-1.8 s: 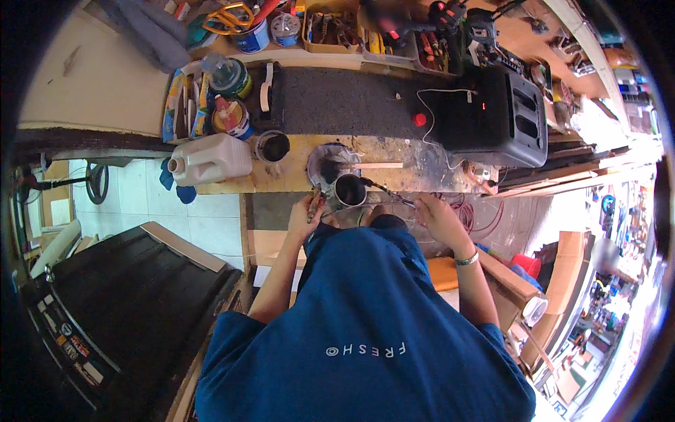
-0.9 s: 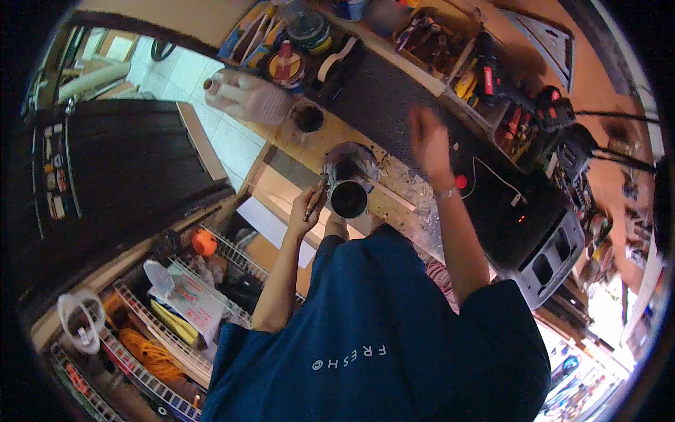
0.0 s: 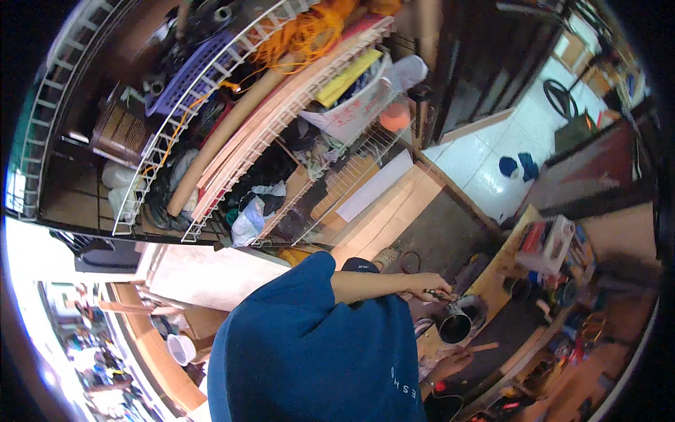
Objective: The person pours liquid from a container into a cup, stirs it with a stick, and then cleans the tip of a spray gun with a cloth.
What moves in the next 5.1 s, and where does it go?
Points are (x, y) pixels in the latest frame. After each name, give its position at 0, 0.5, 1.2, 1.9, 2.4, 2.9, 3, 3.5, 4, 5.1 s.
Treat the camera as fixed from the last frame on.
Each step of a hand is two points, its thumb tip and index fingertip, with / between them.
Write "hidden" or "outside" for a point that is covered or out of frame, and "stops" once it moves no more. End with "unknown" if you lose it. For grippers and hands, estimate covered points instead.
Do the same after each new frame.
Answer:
spray gun with metal cup: (449, 316) (442, 271) (427, 261) (465, 288) (497, 299) (503, 313) (510, 311) (517, 302) outside outside
stained blue cloth: (470, 311) (470, 311) (470, 311) (471, 310) (528, 382) (498, 366) (502, 360) (493, 358) outside outside
flat wooden stir stick: (481, 348) (317, 115) hidden hidden hidden hidden hidden hidden hidden hidden
left hand: (438, 304)/(446, 296) (430, 260)/(428, 257) (417, 253)/(420, 251) (468, 275)/(470, 269) (495, 306)/(498, 297) (511, 297)/(519, 293) (518, 285)/(532, 289) (527, 266)/(543, 266) (484, 407)/outside unknown
right hand: (467, 351)/(469, 347) (373, 116)/(356, 101) (530, 242)/(528, 236) (460, 312)/(461, 314) (472, 368)/(503, 361) (464, 340)/(471, 334) (473, 328)/(478, 330) (511, 334)/(507, 301) (408, 399)/(455, 405) outside

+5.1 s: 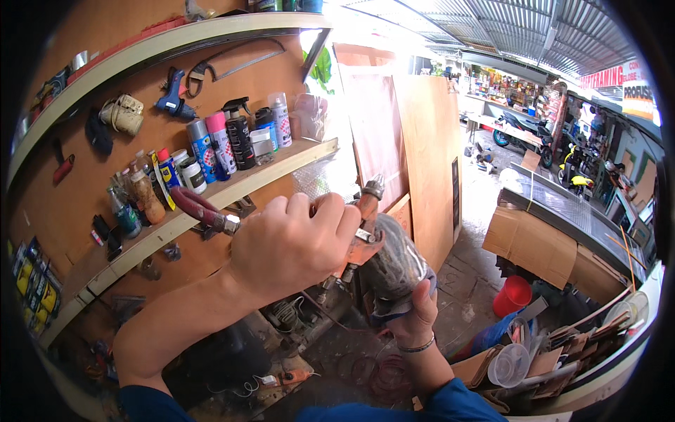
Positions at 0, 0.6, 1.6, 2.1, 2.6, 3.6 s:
spray gun with metal cup: (378, 245) (375, 226) (379, 217) (373, 228) (371, 207) (369, 203)
stained blue cloth: (406, 301) (393, 280) (426, 311) (456, 293) (394, 238) (359, 259)
left hand: (327, 221)/(321, 229) (344, 194)/(337, 192) (372, 195)/(368, 180) (367, 203)/(354, 197) (365, 189)/(361, 174) (340, 171)/(349, 160)
right hand: (424, 283)/(395, 242) (363, 275)/(366, 238) (472, 306)/(449, 289) (449, 302)/(455, 281) (410, 266)/(428, 225) (346, 243)/(353, 211)

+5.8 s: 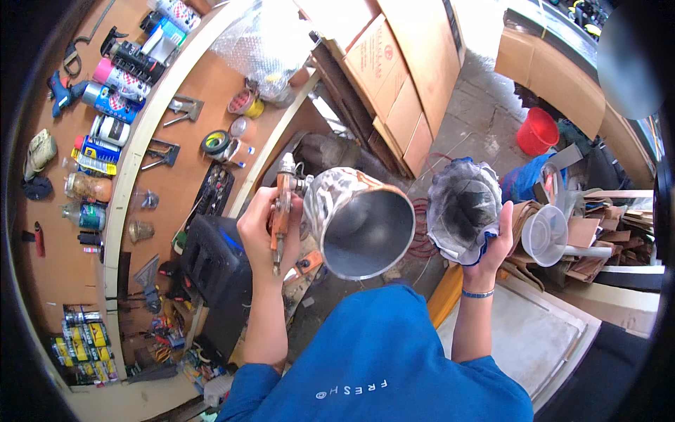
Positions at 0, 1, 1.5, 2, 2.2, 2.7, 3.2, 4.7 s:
spray gun with metal cup: (329, 216) (332, 125) (182, 100) (252, 250) (235, 343) (258, 410) (260, 421) (257, 418)
stained blue cloth: (464, 209) (472, 182) (445, 186) (428, 157) (318, 212) (255, 322) (247, 332) (247, 332)
white plastic jug: (217, 390) (217, 390) (217, 390) (217, 390) (217, 390) (217, 390) (217, 395) (222, 406)
left hand: (299, 196)/(286, 193) (307, 148)/(304, 149) (153, 122)/(155, 119) (265, 264)/(286, 262) (245, 346)/(250, 333) (260, 407)/(264, 404) (263, 421)/(268, 421) (270, 419)/outside
right hand: (510, 204)/(482, 183) (508, 174)/(488, 162) (486, 173)/(463, 160) (452, 140)/(430, 125) (326, 188)/(324, 183) (258, 311)/(261, 321) (215, 394)/(205, 391) (219, 407)/(224, 414)

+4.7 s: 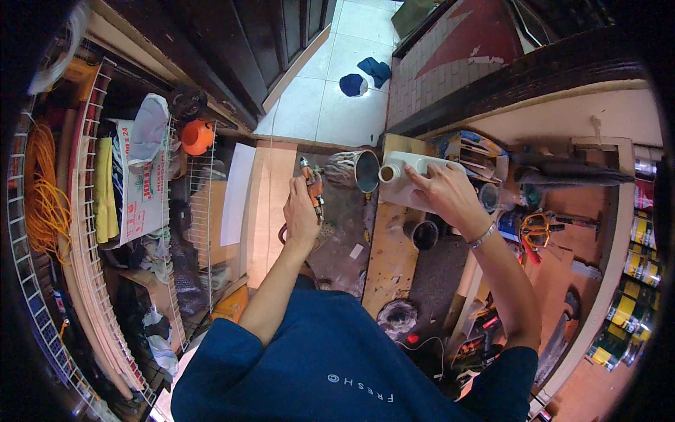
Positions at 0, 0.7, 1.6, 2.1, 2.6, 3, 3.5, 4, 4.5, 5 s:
spray gun with metal cup: (337, 174) (341, 178) (346, 176) (352, 178) (330, 188) (328, 191) (384, 213) (398, 243) (406, 266) (412, 276)
white plastic jug: (417, 179) (422, 183) (427, 184) (430, 166) (420, 169) (428, 169) (424, 174) stops
left hand: (313, 196)/(306, 181) (320, 200)/(312, 184) (325, 197)/(316, 182) (338, 189)/(334, 186) (317, 199)/(317, 198) (324, 206)/(324, 207) (379, 228)/(372, 227) (387, 259)/(380, 261) (395, 282)/(386, 279) (404, 289)/(395, 289)
right hand: (422, 192)/(409, 167) (423, 185)/(411, 167) (423, 191)/(412, 169) (442, 174)/(447, 150) (438, 172)/(455, 171) (454, 183)/(467, 185) outside outside outside outside

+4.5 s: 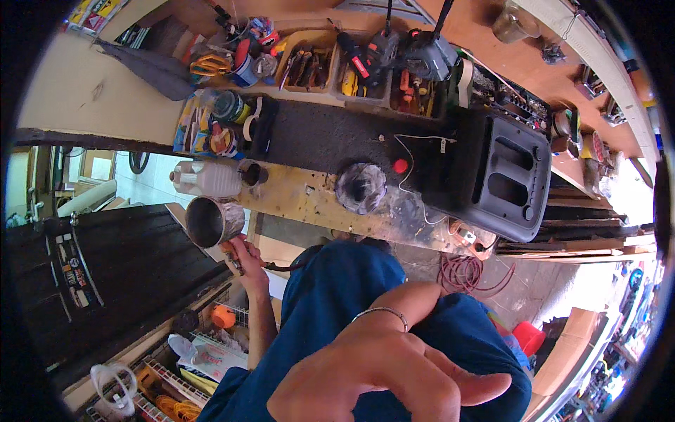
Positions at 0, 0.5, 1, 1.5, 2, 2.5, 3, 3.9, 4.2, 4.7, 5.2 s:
spray gun with metal cup: (219, 229) (222, 227) (224, 203) (221, 203) (223, 205) (223, 198) (228, 198) (233, 202) (233, 206) (238, 204) (236, 201)
left hand: (234, 237)/(239, 240) (234, 233)/(243, 235) (235, 209)/(240, 216) (230, 208)/(232, 213) (230, 210)/(233, 214) (230, 203)/(233, 205) (237, 204)/(236, 208) (240, 208)/(238, 209) (239, 212)/(238, 216) (243, 208)/(245, 214) (241, 207)/(240, 209)
right hand: (471, 377)/outside (482, 377)/outside (293, 357)/(130, 317) (288, 64)/(292, 58) (305, 68)/(309, 64) (312, 54)/(316, 52) (313, 52)/(316, 49) (319, 55)/(328, 48) (320, 68)/(328, 61) (315, 49)/(329, 48) (305, 53)/(306, 43)

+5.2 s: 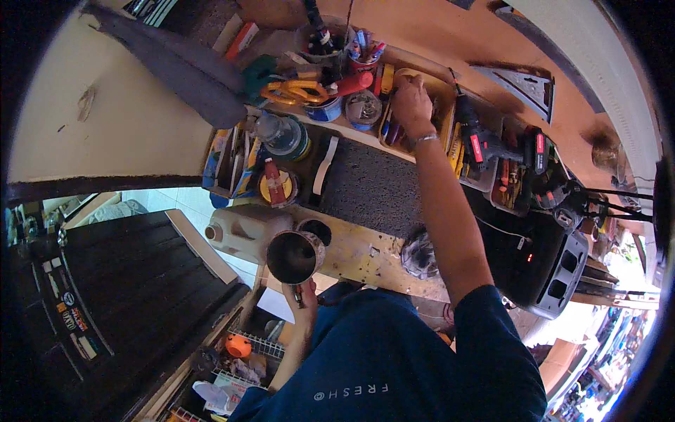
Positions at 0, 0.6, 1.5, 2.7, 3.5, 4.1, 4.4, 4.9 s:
spray gun with metal cup: (295, 264) (297, 255) (307, 253) (418, 288) (418, 281) (414, 282) stops
small cleaning brush: hidden hidden (408, 81) (472, 311) (447, 294) (442, 292) (441, 295) (437, 301)
left hand: (304, 272)/(300, 273) (307, 269)/(300, 263) (311, 267)/(309, 270) (408, 286)/(402, 281) (407, 279)/(406, 273) (402, 279)/(399, 274) stops
right hand: (398, 91)/(399, 76) (397, 95)/(400, 90) (396, 83)/(402, 76) (488, 329)/(488, 313) (439, 305)/(444, 295) (438, 295)/(442, 294) (439, 299)/(443, 292) (436, 309)/(438, 303)

